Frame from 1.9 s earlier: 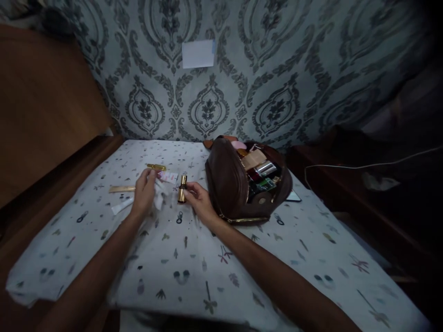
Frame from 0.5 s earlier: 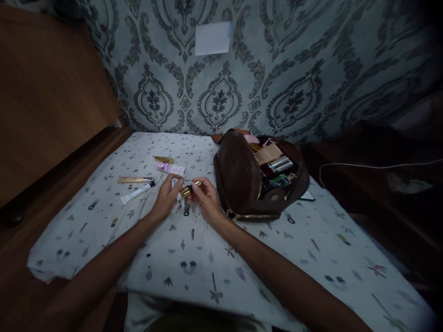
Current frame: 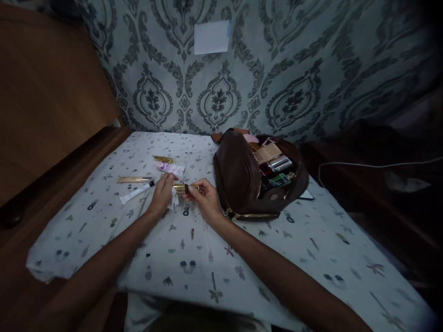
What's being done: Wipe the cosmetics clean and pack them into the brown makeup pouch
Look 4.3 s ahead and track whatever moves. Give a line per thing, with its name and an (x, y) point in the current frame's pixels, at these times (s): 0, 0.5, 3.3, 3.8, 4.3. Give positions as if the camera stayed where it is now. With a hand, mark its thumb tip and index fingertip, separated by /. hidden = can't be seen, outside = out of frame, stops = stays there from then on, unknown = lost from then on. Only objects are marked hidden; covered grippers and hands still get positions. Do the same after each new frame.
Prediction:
white wipe: (173, 197) (170, 197) hidden (146, 163) hidden
left hand: (175, 172)/(177, 181) (177, 173)/(178, 179) (213, 169)/(213, 166) (151, 145)/(152, 148) (164, 172)/(172, 163)
right hand: (188, 186)/(193, 188) (190, 183)/(195, 187) (272, 131)/(272, 138) (207, 215)/(213, 223) (190, 195)/(186, 191)

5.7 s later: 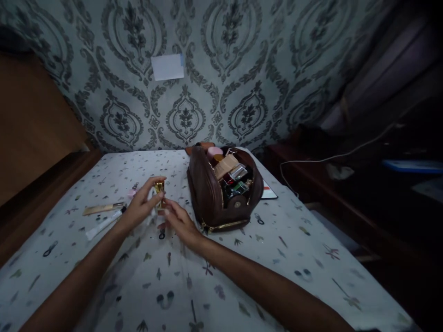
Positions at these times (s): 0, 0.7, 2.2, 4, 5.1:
shiny gold cosmetic tube: (160, 194) (160, 216) (254, 158) hidden hidden
white wipe: (152, 203) (150, 232) hidden hidden hidden
left hand: (162, 191)/(165, 179) (159, 198)/(152, 212) (212, 188)/(221, 179) stops
right hand: (162, 211)/(160, 202) (168, 216)/(167, 215) (261, 169)/(263, 175) (204, 164)/(206, 157) (193, 132)/(193, 132)

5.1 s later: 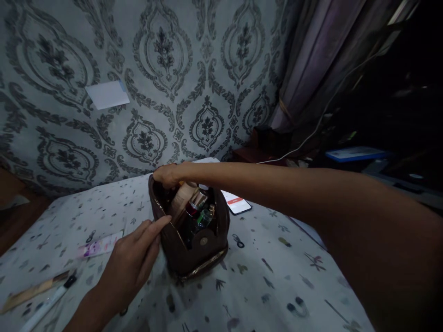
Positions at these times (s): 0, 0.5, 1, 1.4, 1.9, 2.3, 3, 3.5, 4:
beige concealer tube with metallic cap: (36, 291) (36, 291) (36, 291) (36, 291) (35, 291) (40, 286) (90, 297) (101, 314) (107, 306)
white wipe: hidden hidden hidden hidden (38, 313) outside outside outside outside
left hand: (159, 236)/(172, 218) (158, 237)/(174, 217) (153, 246)/(160, 216) (100, 258)/(110, 251) (31, 293)/(43, 280) (33, 294)/(39, 291) (75, 305)/(88, 290) (72, 280)/(83, 289) (77, 288)/(84, 285)

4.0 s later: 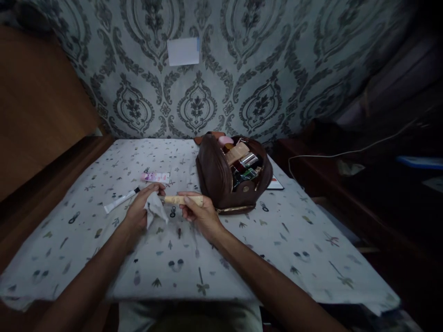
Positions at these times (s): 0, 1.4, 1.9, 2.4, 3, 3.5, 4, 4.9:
beige concealer tube with metallic cap: (182, 200) (177, 195) (171, 194) (167, 198) (174, 194) (180, 205) (181, 200) (183, 199)
white wipe: (155, 209) (164, 201) (170, 214) (162, 212) (165, 216) (174, 206) (167, 204) (170, 204)
left hand: (162, 186)/(163, 188) (152, 178)/(166, 180) (172, 190)/(173, 182) (162, 186)/(166, 182) (175, 197)/(179, 189) (181, 210)/(182, 195) (177, 209)/(178, 195) (175, 207)/(179, 196)
right hand: (184, 196)/(178, 194) (176, 202)/(175, 206) (171, 211)/(169, 212) (168, 215)/(169, 221) (181, 199)/(181, 202) (178, 202)/(184, 203) (191, 191)/(196, 194) (191, 190)/(195, 199)

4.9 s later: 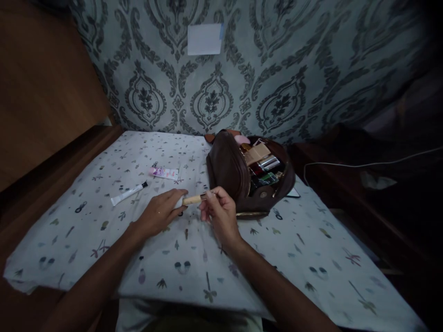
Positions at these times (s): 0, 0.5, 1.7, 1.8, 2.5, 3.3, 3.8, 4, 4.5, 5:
beige concealer tube with metallic cap: (195, 199) (203, 192) (318, 135) (308, 134) (254, 133) hidden hidden hidden hidden hidden
white wipe: (179, 203) (180, 221) (229, 167) (227, 168) (230, 170) (230, 170) (231, 171) (232, 170) (216, 185) (136, 167)
left hand: (185, 206)/(189, 195) (193, 206)/(190, 197) (228, 169)/(243, 160) (228, 170)/(242, 160) (229, 170)/(243, 159) (229, 171)/(245, 160) (228, 171)/(248, 158) (230, 170)/(250, 158) (215, 188)/(224, 169) (145, 167)/(144, 163)
right hand: (206, 191)/(208, 200) (193, 202)/(188, 205) (321, 148)/(303, 151) (317, 142)/(299, 147) (251, 139)/(252, 138) (238, 140)/(230, 137) (241, 138)/(237, 139) (241, 138)/(235, 137) (255, 122)/(248, 123) (206, 195)/(196, 195)

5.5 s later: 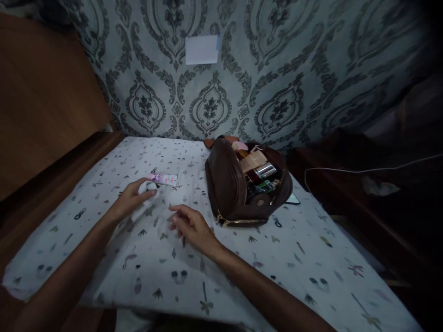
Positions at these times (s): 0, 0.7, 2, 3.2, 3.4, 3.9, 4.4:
white tube with black cap: (144, 195) (202, 209) (197, 213) (194, 206) (191, 204) (193, 205) (190, 201)
white wipe: (145, 195) (178, 205) (179, 217) (190, 220) (188, 219) (191, 219) (183, 216)
left hand: (158, 190)/(158, 186) (185, 190)/(184, 184) (191, 196)/(191, 199) (196, 208)/(197, 197) (194, 203)/(194, 201) (194, 204)/(196, 202) (187, 195)/(187, 205)
right hand: (171, 217)/(167, 211) (198, 205)/(193, 208) (194, 215)/(189, 214) (200, 211)/(190, 202) (197, 217)/(189, 206) (198, 225)/(194, 217) (193, 211)/(191, 215)

